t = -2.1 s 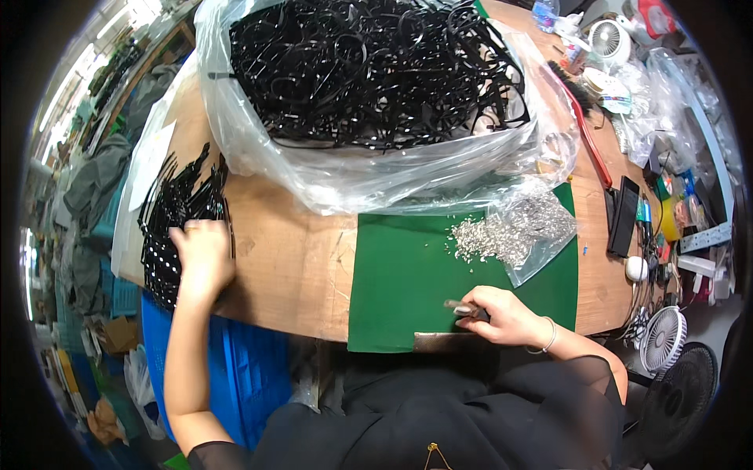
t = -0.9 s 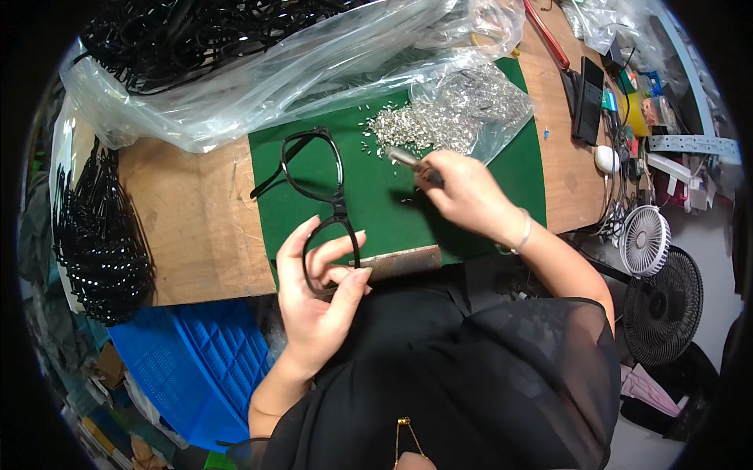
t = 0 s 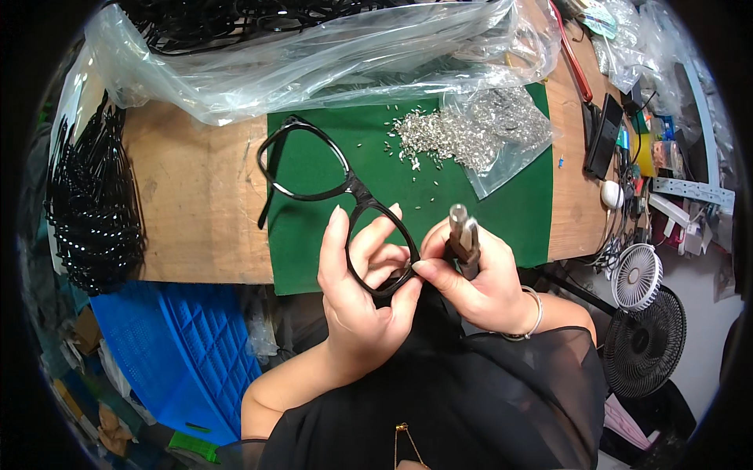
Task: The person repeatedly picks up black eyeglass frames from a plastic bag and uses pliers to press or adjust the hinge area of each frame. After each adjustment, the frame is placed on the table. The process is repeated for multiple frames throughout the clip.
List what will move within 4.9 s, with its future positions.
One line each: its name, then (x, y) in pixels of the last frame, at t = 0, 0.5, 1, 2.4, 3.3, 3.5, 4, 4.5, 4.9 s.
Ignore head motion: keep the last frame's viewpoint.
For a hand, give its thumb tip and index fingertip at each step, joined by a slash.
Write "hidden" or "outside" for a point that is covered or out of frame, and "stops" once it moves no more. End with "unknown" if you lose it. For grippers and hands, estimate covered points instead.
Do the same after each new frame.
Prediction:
metal pliers: (465, 243) (453, 242) (443, 244) (430, 246) (422, 199) (416, 201) (440, 229) (447, 226) (446, 238)
black eyeglass frame: (356, 190) (365, 191) (366, 191) (352, 190) (374, 269) (392, 267) (394, 274) (399, 273) (384, 284)
left hand: (417, 277)/(335, 207) (419, 283)/(339, 208) (416, 288)/(337, 205) (389, 282)/(336, 192) (385, 297)/(379, 273) (401, 301)/(386, 255) (414, 304)/(396, 259) (415, 306)/(397, 262) (403, 328)/(390, 274)
right hand: (415, 269)/(423, 252) (416, 280)/(411, 256) (407, 287)/(401, 267) (429, 270)/(430, 228) (428, 212)/(432, 201) (422, 212)/(429, 203) (406, 257)/(413, 248) (403, 255)/(414, 248) (413, 283)/(417, 256)

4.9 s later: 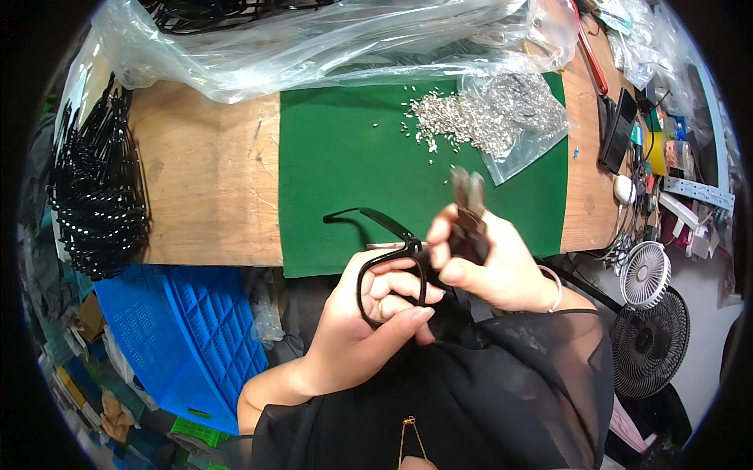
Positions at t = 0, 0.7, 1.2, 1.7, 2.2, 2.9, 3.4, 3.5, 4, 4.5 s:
metal pliers: (468, 221) (432, 280) (461, 217) (448, 210) (457, 180) (494, 221) (484, 211) (480, 207) (497, 211) (441, 258)
black eyeglass frame: (400, 268) (369, 292) (213, 215) (229, 219) stops
black eyeglass frame: hidden hidden hidden hidden (366, 174) (398, 156) (402, 149) (397, 149) (394, 158) (404, 162)
left hand: (420, 314)/(408, 256) (392, 326)/(402, 293) (258, 147)/(249, 123) unknown
right hand: (432, 266)/(437, 239) (422, 280)/(433, 263) (445, 235)/(449, 218) (453, 225)/(456, 197) (461, 198)/(467, 188) (448, 243)/(454, 232) (446, 243)/(439, 229) (443, 243)/(438, 229) (467, 254)/(461, 238) (445, 285)/(464, 269)

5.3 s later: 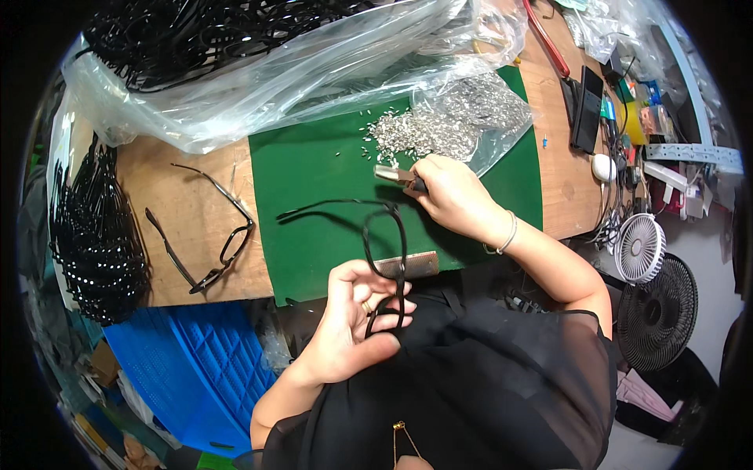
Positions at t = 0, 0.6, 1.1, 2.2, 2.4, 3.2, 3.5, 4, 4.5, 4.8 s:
metal pliers: (407, 180) (428, 214) (426, 240) (430, 229) (422, 227) (407, 299) (401, 295) (411, 222) (423, 223) (421, 217)
black eyeglass frame: (388, 270) (433, 301) (373, 278) (389, 283) (387, 282) (354, 314) (353, 313) (223, 242) (217, 248) (217, 248)
left hand: (400, 332)/(376, 266) (450, 336)/(440, 328) (395, 301)/(369, 262) (418, 312)/(392, 269) (415, 311)/(388, 268) (389, 346)/(386, 312) (380, 337)/(378, 310) (239, 243)/(226, 213) outside unknown
right hand: (416, 191)/(421, 180) (404, 226)/(414, 221) (383, 261)/(392, 256) (400, 262)/(396, 257) (393, 263)/(393, 254) (408, 310)/(404, 288) (398, 301)/(401, 279) (401, 245)/(410, 229) (413, 242)/(415, 227) (413, 235)/(412, 220)

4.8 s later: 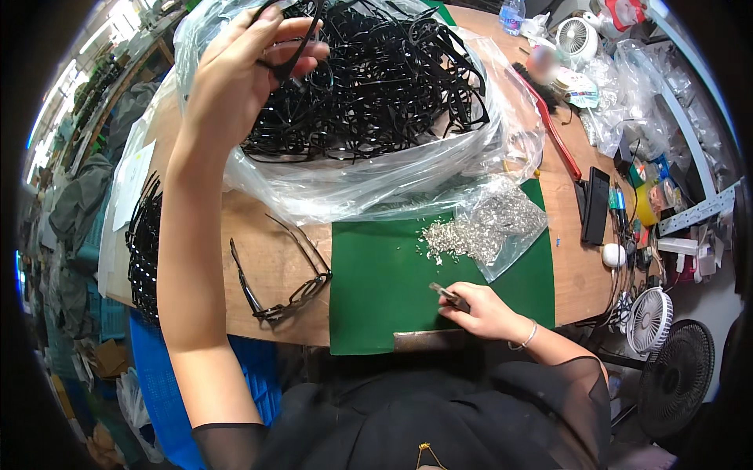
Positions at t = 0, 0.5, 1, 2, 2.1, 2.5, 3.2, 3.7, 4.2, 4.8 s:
metal pliers: (454, 300) (458, 291) (455, 276) (465, 297) (461, 297) (450, 345) (457, 310) (447, 288) (458, 304) (453, 294)
black eyeglass frame: (294, 33) (395, 273) (398, 275) (425, 270) (429, 269) (415, 278) (434, 269) (416, 320) (417, 323) (423, 330)
left hand: (268, 18)/(293, 25) (401, 337)/(370, 286) (423, 346)/(359, 280) (441, 334)/(408, 276) (446, 339)/(406, 270) (435, 350)/(387, 279) (431, 339)/(401, 273) (425, 372)/(397, 314) (430, 350)/(419, 324) (436, 360)/(427, 324)
right hand: (447, 313)/(448, 302) (464, 302)/(461, 274) (457, 287)/(462, 282) (444, 319)/(446, 320) (443, 322)/(445, 326) (447, 362)/(442, 348) (453, 327)/(451, 300) (455, 297)/(455, 287) (437, 317)/(443, 313) (432, 318)/(434, 317)

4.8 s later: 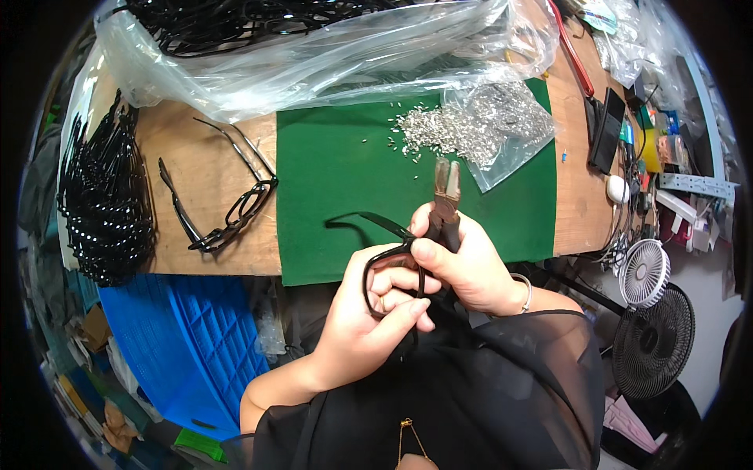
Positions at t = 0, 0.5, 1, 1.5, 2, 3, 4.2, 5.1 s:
metal pliers: (445, 208) (415, 287) (409, 284) (413, 234) (417, 234) (434, 223) (458, 210) (466, 224)
black eyeglass frame: (401, 266) (370, 307) (359, 300) (227, 202) (172, 222) (172, 222) hidden hidden
black eyeglass frame: hidden hidden hidden hidden hidden hidden (378, 187) (393, 171)
left hand: (418, 302)/(405, 248) (388, 340)/(388, 298) (382, 321)/(386, 295) (270, 215)/(257, 181) outside unknown
right hand: (414, 243)/(416, 239) (415, 299)/(410, 278) (410, 293)/(414, 270) (412, 258)/(414, 236) (411, 253)/(416, 236) (424, 246)/(428, 229) (443, 230)/(450, 219) (440, 263)/(430, 252)

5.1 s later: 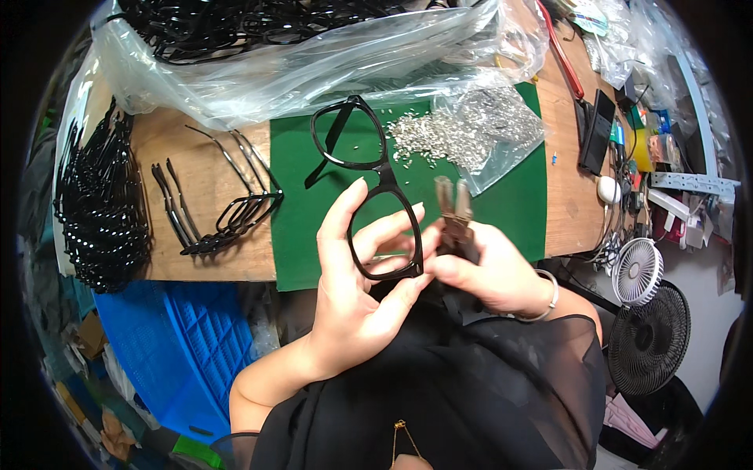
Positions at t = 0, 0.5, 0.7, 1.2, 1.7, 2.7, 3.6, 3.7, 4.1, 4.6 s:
metal pliers: (456, 227) (428, 275) (426, 271) (402, 204) (408, 173) (439, 195) (422, 283) (421, 278) (420, 247) (415, 221)
black eyeglass frame: (385, 177) (394, 182) (395, 186) (366, 213) (385, 263) (395, 261) (368, 302) (367, 298) (258, 228) (228, 212)
left hand: (422, 277)/(356, 179) (414, 285)/(351, 181) (408, 284)/(354, 185) (390, 309)/(342, 209) (383, 314)/(368, 249) (419, 299)/(399, 245) (390, 322)/(395, 300) (387, 320)/(391, 296) (300, 242)/(295, 210) (253, 73)/(230, 33)
right hand: (432, 266)/(422, 255) (433, 299)/(443, 279) (429, 295)/(445, 279) (418, 212)/(413, 175) (416, 186)/(422, 177) (404, 237)/(408, 229) (422, 282)/(428, 265) (422, 282)/(425, 264) (419, 261)/(422, 242) (409, 248)/(412, 228)

